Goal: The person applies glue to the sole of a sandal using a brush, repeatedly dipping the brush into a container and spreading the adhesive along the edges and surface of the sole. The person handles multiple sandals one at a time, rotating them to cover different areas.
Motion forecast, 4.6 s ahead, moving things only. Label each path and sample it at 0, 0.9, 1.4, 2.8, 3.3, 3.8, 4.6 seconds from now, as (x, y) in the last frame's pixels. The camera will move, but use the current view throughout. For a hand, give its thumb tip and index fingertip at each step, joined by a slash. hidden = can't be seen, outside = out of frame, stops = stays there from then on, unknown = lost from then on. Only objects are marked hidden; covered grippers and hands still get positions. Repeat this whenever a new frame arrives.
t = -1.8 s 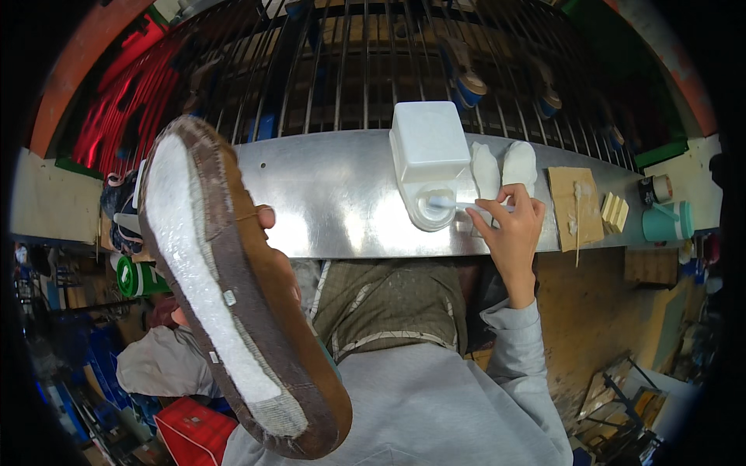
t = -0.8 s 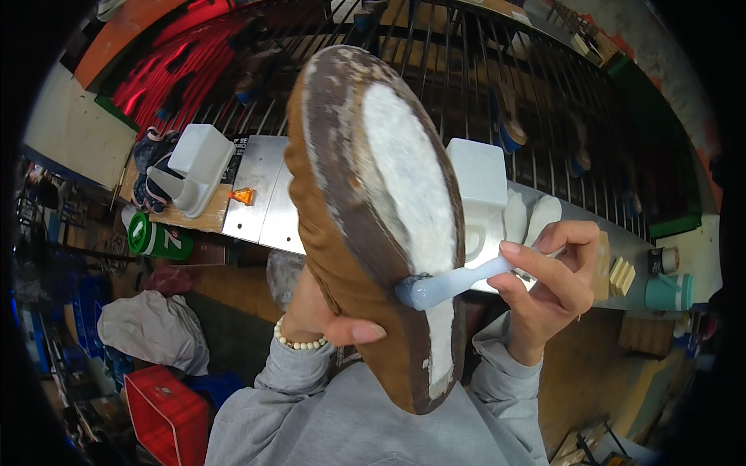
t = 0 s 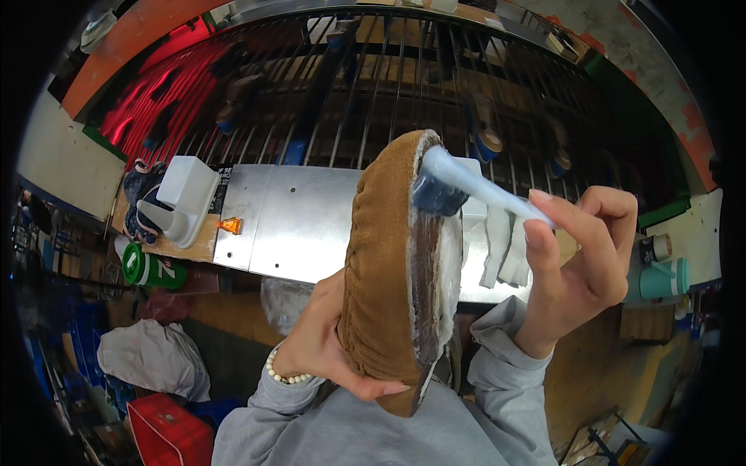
brown suede shoe: (399, 270) (412, 279) (395, 277) (319, 249) (332, 273) (341, 277) (347, 326)
pale blue glue brush: (490, 193) (501, 306) (494, 321) (489, 330) (461, 311) (459, 317) (415, 324)
left hand: (395, 385)/(400, 280) (391, 405)/(405, 269) (381, 402)/(378, 257) (259, 252)/(277, 192) (262, 275)/(309, 206) (243, 250)/(299, 196) (320, 244)/(375, 245)
right hand: (497, 229)/(541, 192) (495, 298)/(533, 237) (502, 323)/(528, 258) (480, 332)/(495, 289) (464, 314)/(482, 261) (467, 334)/(484, 270) (414, 321)/(406, 273)

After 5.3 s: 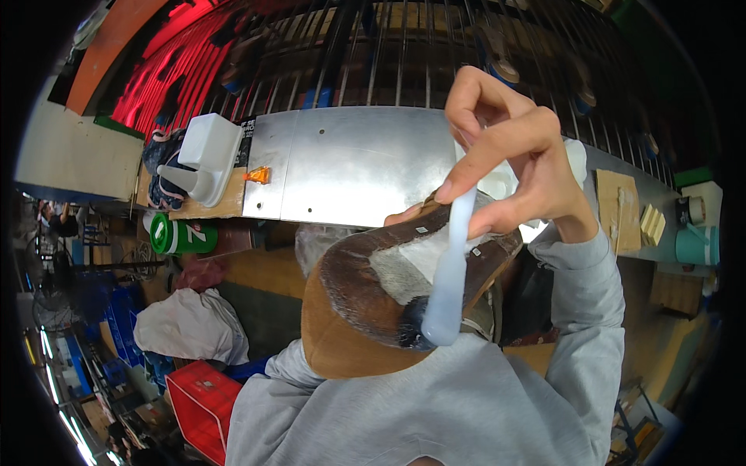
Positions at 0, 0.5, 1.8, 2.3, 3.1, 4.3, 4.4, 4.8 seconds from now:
brown suede shoe: (396, 291) (418, 288) (343, 141) (382, 133) (453, 154) (460, 150) (459, 149) (452, 153)
pale blue glue brush: (455, 250) (461, 246) (558, 205) (508, 154) (589, 127) (585, 214) (583, 221) (576, 240)
left hand: (381, 203)/(467, 209) (359, 285)/(423, 189) (285, 179)/(223, 112) (418, 257)/(316, 130) (493, 272)/(522, 335) (484, 256)/(507, 313) (477, 241)/(490, 279) (476, 251)/(465, 220)
right hand: (469, 260)/(445, 192) (478, 252)/(459, 195) (556, 206)/(565, 187) (505, 181)/(556, 124) (566, 138)/(607, 71) (566, 217)/(600, 129) (564, 225)/(598, 137) (554, 245)/(589, 162)

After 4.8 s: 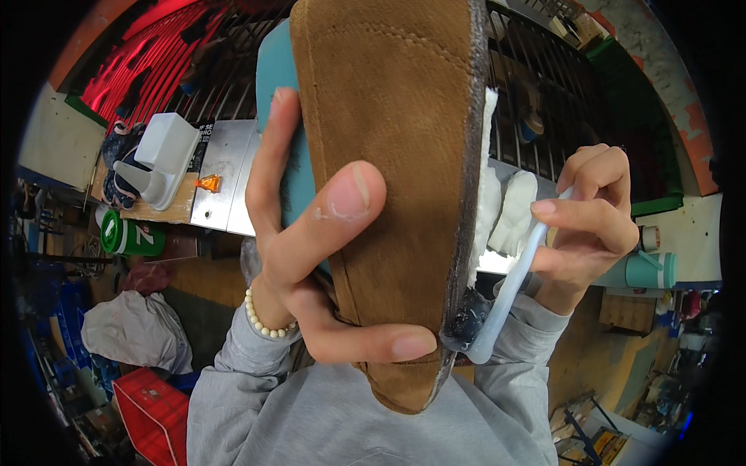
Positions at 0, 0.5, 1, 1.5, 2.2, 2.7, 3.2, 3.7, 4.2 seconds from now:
brown suede shoe: (390, 192) (376, 195) (337, 186) (349, 193) (368, 225) (372, 224) (380, 235) (380, 234) (365, 234)
pale blue glue brush: (515, 280) (499, 297) (487, 283) (484, 204) (486, 292) (486, 234) (493, 312) (493, 307) (480, 286)
left hand: (410, 288)/(393, 270) (399, 267)/(358, 192) (363, 186)/(321, 170) (388, 209)/(365, 180) (369, 183)/(322, 141) (376, 191)/(352, 153) (349, 183)/(287, 117) (348, 181)/(283, 105) (346, 197)/(294, 122)
right hand: (492, 283)/(536, 205) (478, 292)/(505, 238) (467, 289)/(490, 244) (480, 222)/(516, 181) (464, 293)/(495, 236) (488, 250)/(518, 191) (470, 312)/(496, 258) (470, 310)/(499, 254) (468, 288)/(494, 234)

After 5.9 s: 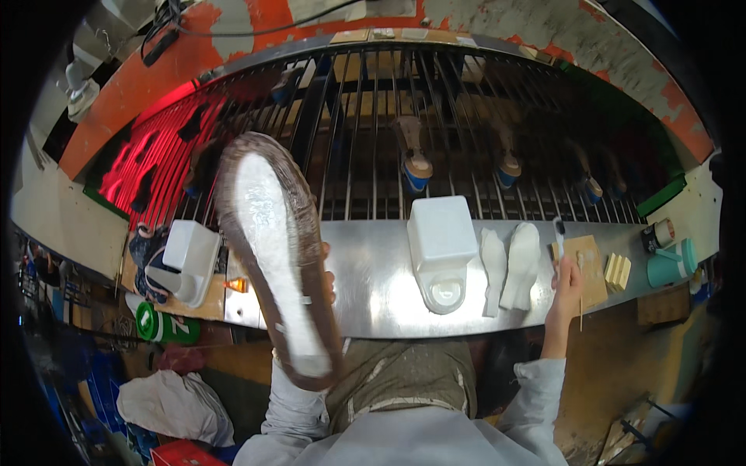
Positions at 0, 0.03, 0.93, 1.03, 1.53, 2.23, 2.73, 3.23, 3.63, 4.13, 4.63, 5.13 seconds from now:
brown suede shoe: (280, 256) (282, 253) (309, 138) (315, 133) (301, 144) stops
pale blue glue brush: (561, 245) (563, 247) (554, 268) (554, 266) (548, 266) (544, 258) (468, 286) (476, 282) (480, 292) (449, 306) (462, 239) (472, 298)
blue cork-soled sandal with grey straps: (413, 157) (413, 157) (413, 157) (413, 157) (405, 144) (361, 239) (267, 277) (249, 366) (253, 372) (381, 319) (402, 332) (340, 332)
left hand: (265, 281)/(303, 249) (269, 269)/(307, 241) (285, 149)/(300, 143) (294, 139)/(312, 137) (411, 162)/(411, 154) (372, 204)/(406, 186) (298, 272)/(329, 252) (248, 387)/(265, 372) (233, 368)/(255, 301) (348, 337)/(375, 288) (331, 347)/(386, 294) (275, 288)/(350, 270)
right hand: (563, 258)/(553, 270) (564, 262)/(554, 274) (559, 282)/(553, 289) (558, 282)/(553, 289) (552, 278)/(551, 285) (548, 271)/(545, 268) (470, 295)/(483, 290) (479, 295)/(489, 286) (490, 298)/(500, 294) (479, 310)/(493, 281) (476, 273)/(489, 243) (492, 306)/(495, 289)

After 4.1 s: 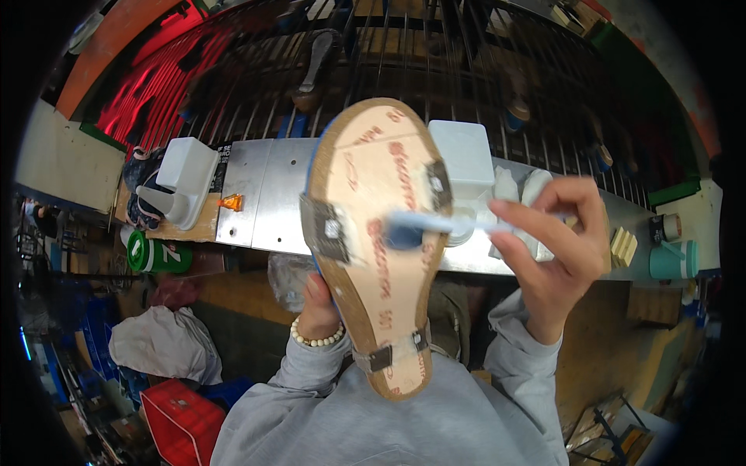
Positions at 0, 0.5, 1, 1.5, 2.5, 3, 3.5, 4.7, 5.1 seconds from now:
pale blue glue brush: (460, 225) (480, 152) (479, 234) (481, 225) (462, 248) (494, 200) (510, 246) (507, 251) (498, 249)
blue cork-soled sandal with grey straps: (379, 239) (402, 255) (328, 251) (257, 256) (401, 227) (428, 240) (440, 240) (437, 248) (436, 248)
left hand: (339, 254)/(374, 207) (318, 261)/(386, 213) (264, 198)/(349, 182) (167, 251)/(283, 183) (373, 356)/(396, 201) (418, 388)/(420, 237) (416, 394)/(424, 215) (401, 392)/(439, 226) (405, 348)/(424, 218)
right hand: (494, 235)/(513, 201) (492, 193)/(511, 159) (499, 246)/(504, 227) (489, 237)/(498, 226) (465, 268)/(504, 211) (515, 221)/(545, 182) (490, 252)/(535, 194) (493, 266)/(527, 212) (503, 263)/(531, 201)

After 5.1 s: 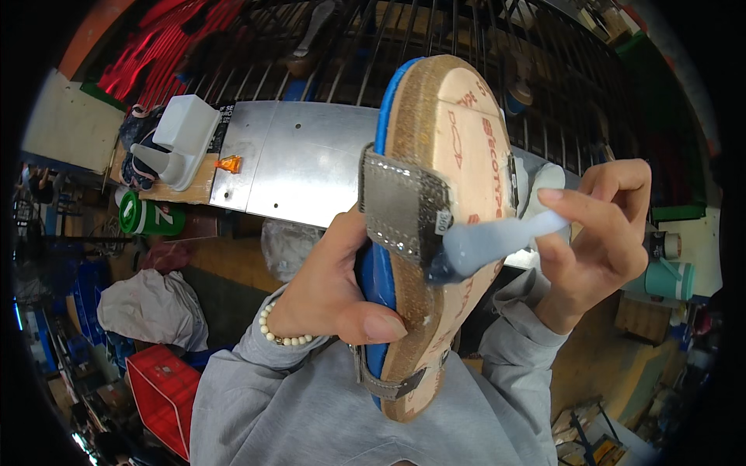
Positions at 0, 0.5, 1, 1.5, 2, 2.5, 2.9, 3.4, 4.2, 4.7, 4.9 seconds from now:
pale blue glue brush: (507, 236) (510, 284) (493, 301) (493, 326) (492, 312) (475, 311) (471, 286) (459, 287) (482, 299) (500, 214) (489, 211)
blue cork-soled sandal with grey straps: (437, 227) (434, 227) (415, 221) (398, 228) hidden hidden hidden hidden (334, 210) (237, 105) (180, 113)
left hand: (392, 339)/(427, 194) (379, 303)/(422, 171) (352, 208)/(397, 130) (335, 158)/(377, 115) unknown
right hand: (510, 253)/(548, 188) (497, 282)/(546, 221) (480, 311)/(522, 249) (481, 318)/(519, 268) (474, 318)/(508, 264) (469, 316)/(508, 262) (464, 290)/(499, 247) (458, 300)/(488, 250) (468, 299)/(488, 252) (512, 229)/(525, 221) (500, 224)/(513, 214)

